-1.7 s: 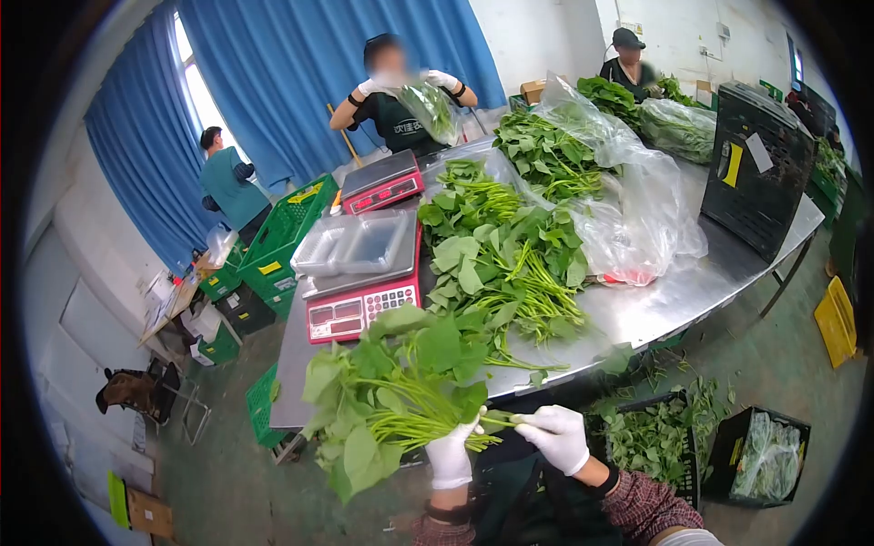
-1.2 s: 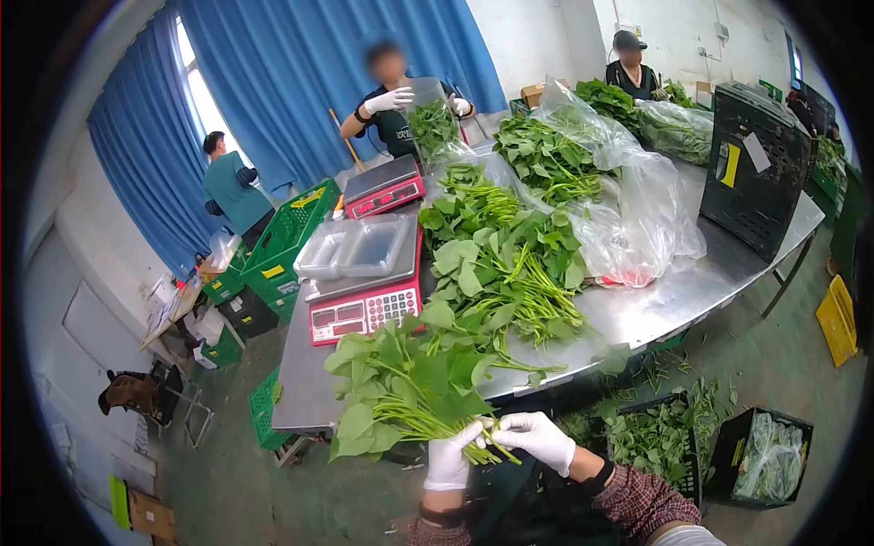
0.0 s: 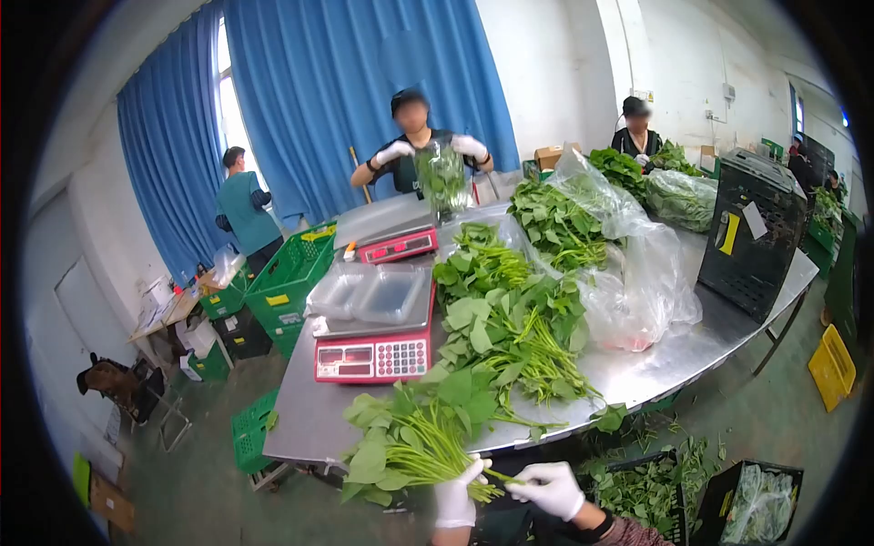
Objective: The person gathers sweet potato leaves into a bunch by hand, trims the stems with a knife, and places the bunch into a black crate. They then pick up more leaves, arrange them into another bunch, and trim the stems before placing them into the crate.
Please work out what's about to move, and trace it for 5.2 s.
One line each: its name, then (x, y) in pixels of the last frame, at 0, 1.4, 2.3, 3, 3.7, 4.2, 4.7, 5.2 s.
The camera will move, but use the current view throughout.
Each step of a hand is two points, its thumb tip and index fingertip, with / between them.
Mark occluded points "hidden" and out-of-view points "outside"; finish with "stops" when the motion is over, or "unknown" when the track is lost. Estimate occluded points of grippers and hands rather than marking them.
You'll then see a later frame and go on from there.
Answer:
bunch of sweet potato leaves: (417, 448) (401, 453) (394, 458) (399, 457) (428, 450) (426, 455) (428, 443) (375, 444)
left hand: (480, 462)/(474, 457) (463, 467)/(457, 461) (459, 466)/(450, 460) (468, 472)/(458, 466) (499, 470)/(494, 464) (492, 478)/(486, 473) (472, 457)/(475, 457) (442, 449)/(442, 437)
right hand: (515, 485)/(519, 484) (494, 487)/(493, 480) (492, 480)/(493, 464) (487, 485)/(487, 482) (666, 461)/(646, 457) (509, 469)/(504, 468) (618, 472)/(628, 447) (540, 389)/(537, 373)

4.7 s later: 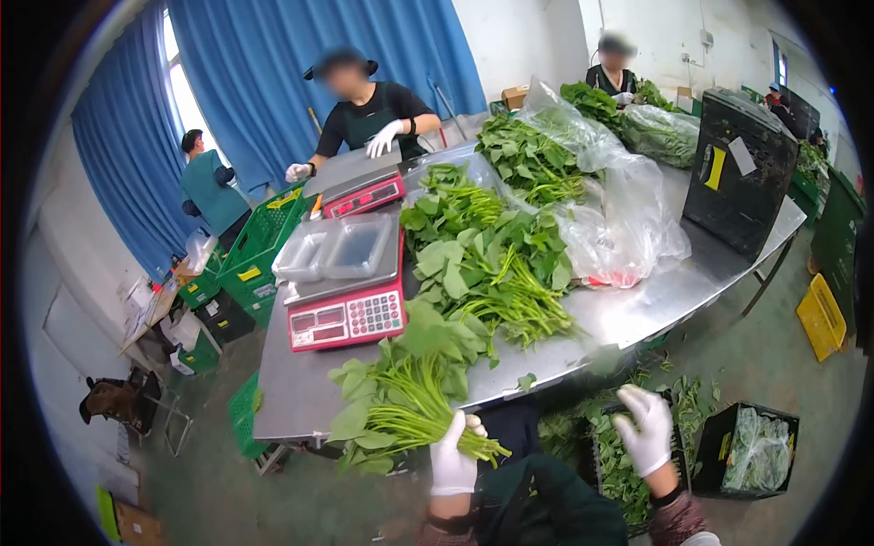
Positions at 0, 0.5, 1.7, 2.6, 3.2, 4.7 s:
bunch of sweet potato leaves: (410, 405) (353, 413) (389, 409) (415, 417) (405, 407) (429, 405)
left hand: (458, 416)/(461, 415) (424, 411)/(423, 397) (457, 414)/(454, 406) (493, 423)/(481, 412) (478, 428)/(470, 421) (505, 443)/(497, 433)
right hand: (617, 422)/(626, 394) (523, 335)/(518, 318) (585, 261)/(574, 256) (521, 432)/(521, 433) (489, 434)/(487, 416) (517, 421)/(528, 423)

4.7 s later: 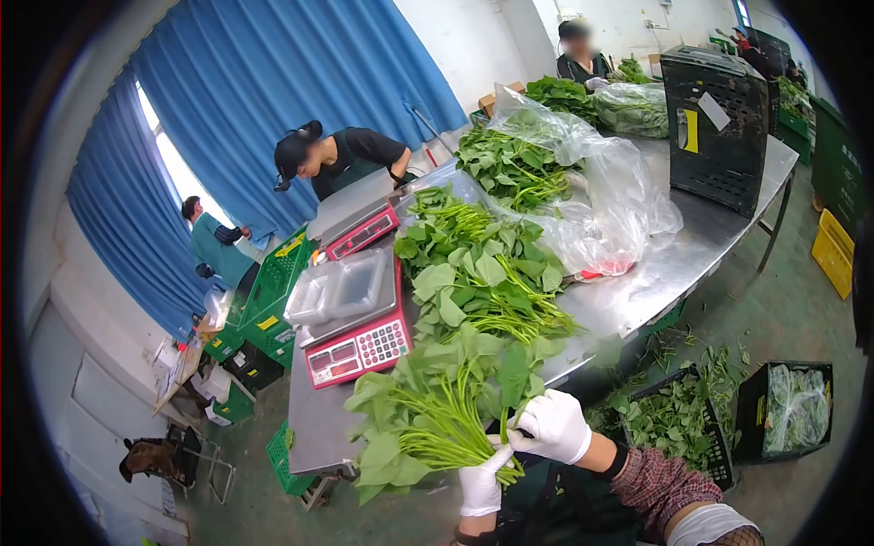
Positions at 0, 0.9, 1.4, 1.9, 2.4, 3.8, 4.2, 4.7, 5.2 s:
bunch of sweet potato leaves: (434, 420) (405, 431) (373, 439) (397, 440) (392, 443) (403, 438) (372, 436) (365, 448) (384, 454)
left hand: (511, 447)/(503, 439) (456, 432)/(449, 421) (425, 438)/(427, 430) (466, 433)/(459, 427) (473, 457)/(459, 445) (485, 435)/(487, 429) (434, 437)/(425, 433) (421, 447)/(415, 438) (460, 451)/(451, 446)
right hand: (515, 425)/(525, 427) (603, 395)/(606, 390) (550, 350)/(555, 345) (495, 433)/(499, 425) (465, 453)/(458, 441) (556, 437)/(545, 439) (693, 384)/(680, 384) (505, 353)/(505, 356) (480, 459)/(479, 449)

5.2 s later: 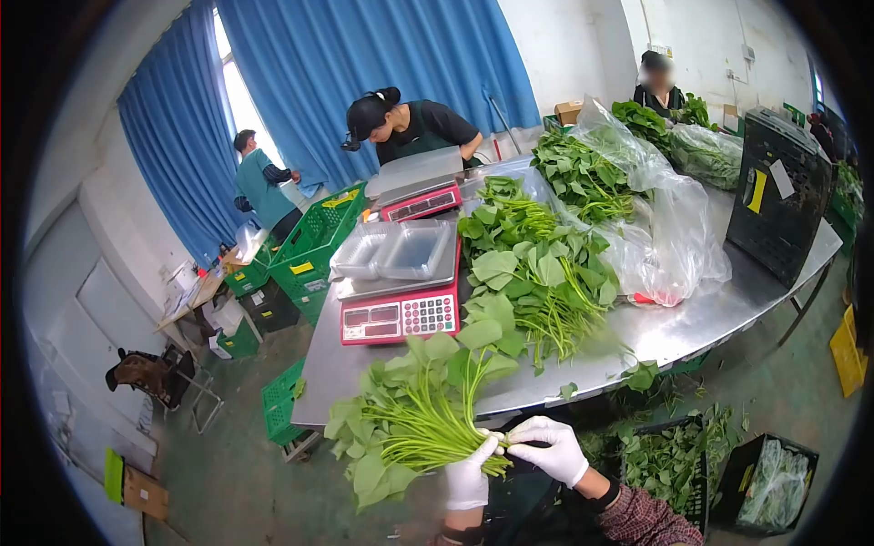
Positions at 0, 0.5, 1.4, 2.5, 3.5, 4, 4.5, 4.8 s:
bunch of sweet potato leaves: (412, 426) (401, 418) (423, 427) (450, 414) (448, 405) (392, 408) (416, 400) (420, 398)
left hand: (491, 439)/(483, 432) (462, 431)/(455, 426) (497, 433)/(501, 434) (524, 434)/(516, 434) (502, 453)/(503, 441) (466, 422)/(461, 414) (470, 428)/(465, 418) (479, 420)/(474, 412)
right hand: (511, 451)/(512, 440) (602, 355)/(596, 362) (554, 397)/(556, 402) (538, 442)/(534, 426) (501, 440)/(506, 440) (682, 388)/(672, 380) (582, 307)/(593, 305) (628, 265)/(629, 256)

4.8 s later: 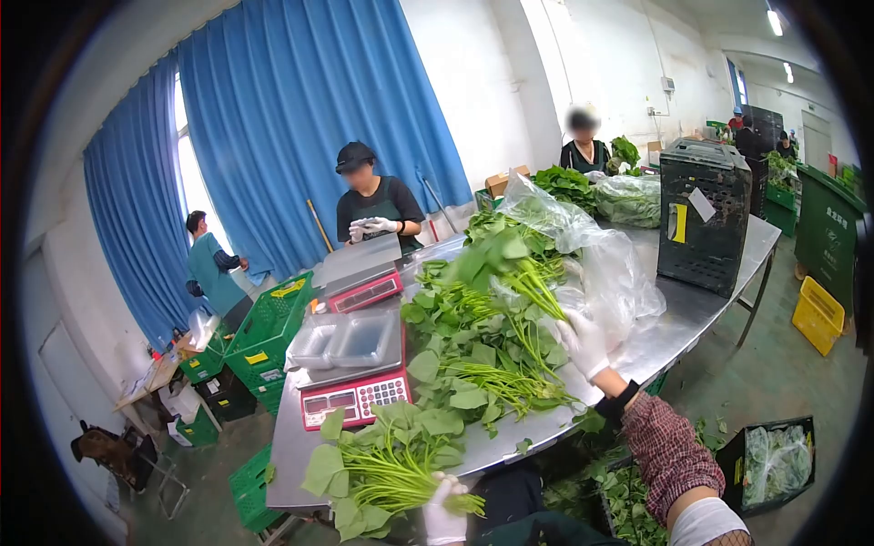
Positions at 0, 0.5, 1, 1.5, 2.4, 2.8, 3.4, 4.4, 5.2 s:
bunch of sweet potato leaves: (386, 471) (408, 482) (420, 478) (414, 473) (429, 469) (423, 472) (423, 474) (378, 478) (404, 468)
left hand: (445, 483)/(439, 477) (483, 487)/(475, 471) (492, 488)/(479, 477) (479, 486)/(469, 482) (492, 499)/(481, 480) (491, 493)/(476, 479) (484, 499)/(482, 483) (444, 486)/(431, 468) (480, 486)/(464, 471)
right hand: (557, 326)/(557, 318) (511, 465)/(508, 448) (503, 495)/(492, 481) (538, 479)/(536, 473) (488, 471)/(492, 467) (487, 479)/(497, 475) (507, 483)/(507, 482) (551, 378)/(562, 378) (490, 494)/(501, 493)

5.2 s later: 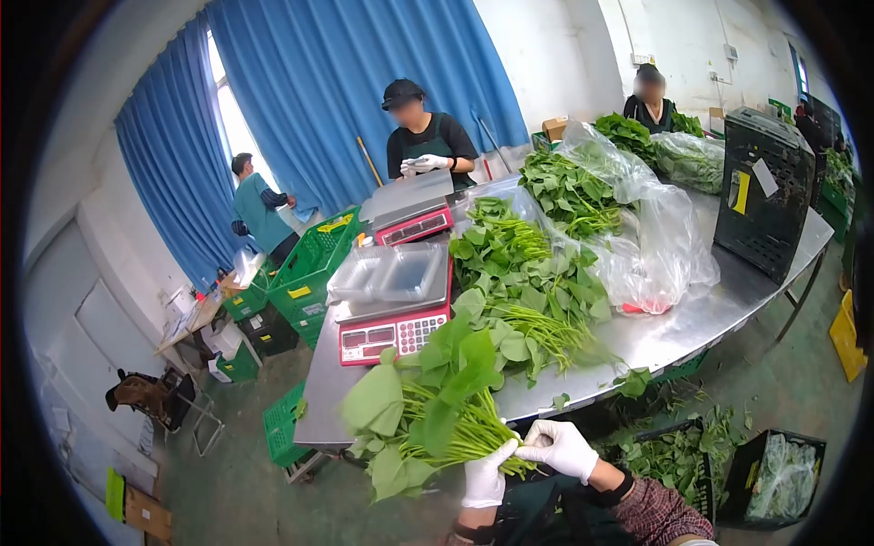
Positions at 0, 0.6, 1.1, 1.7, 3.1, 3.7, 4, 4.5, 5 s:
bunch of sweet potato leaves: (434, 412) (442, 383) (593, 429) (594, 493) (611, 471) (642, 476) (640, 481) (653, 472) (605, 444)
red-handled knife: (630, 308) (630, 308) (630, 308) (630, 308) (667, 454) (679, 478) (676, 488) (711, 519) (655, 301)
left hand: (510, 440)/(496, 421) (508, 423)/(506, 404) (589, 514)/(596, 508) (580, 507)/(589, 446) (635, 432)/(634, 424) (667, 468)/(658, 470) (663, 477)/(659, 471) (677, 447)/(674, 440) (589, 428)/(588, 419)
right hand: (518, 450)/(529, 451) (669, 417)/(667, 412) (582, 479)/(545, 465) (571, 496)/(544, 476) (674, 462)/(678, 452) (672, 480)/(676, 481) (667, 490)/(671, 490) (700, 525)/(706, 525) (659, 326)/(666, 297)

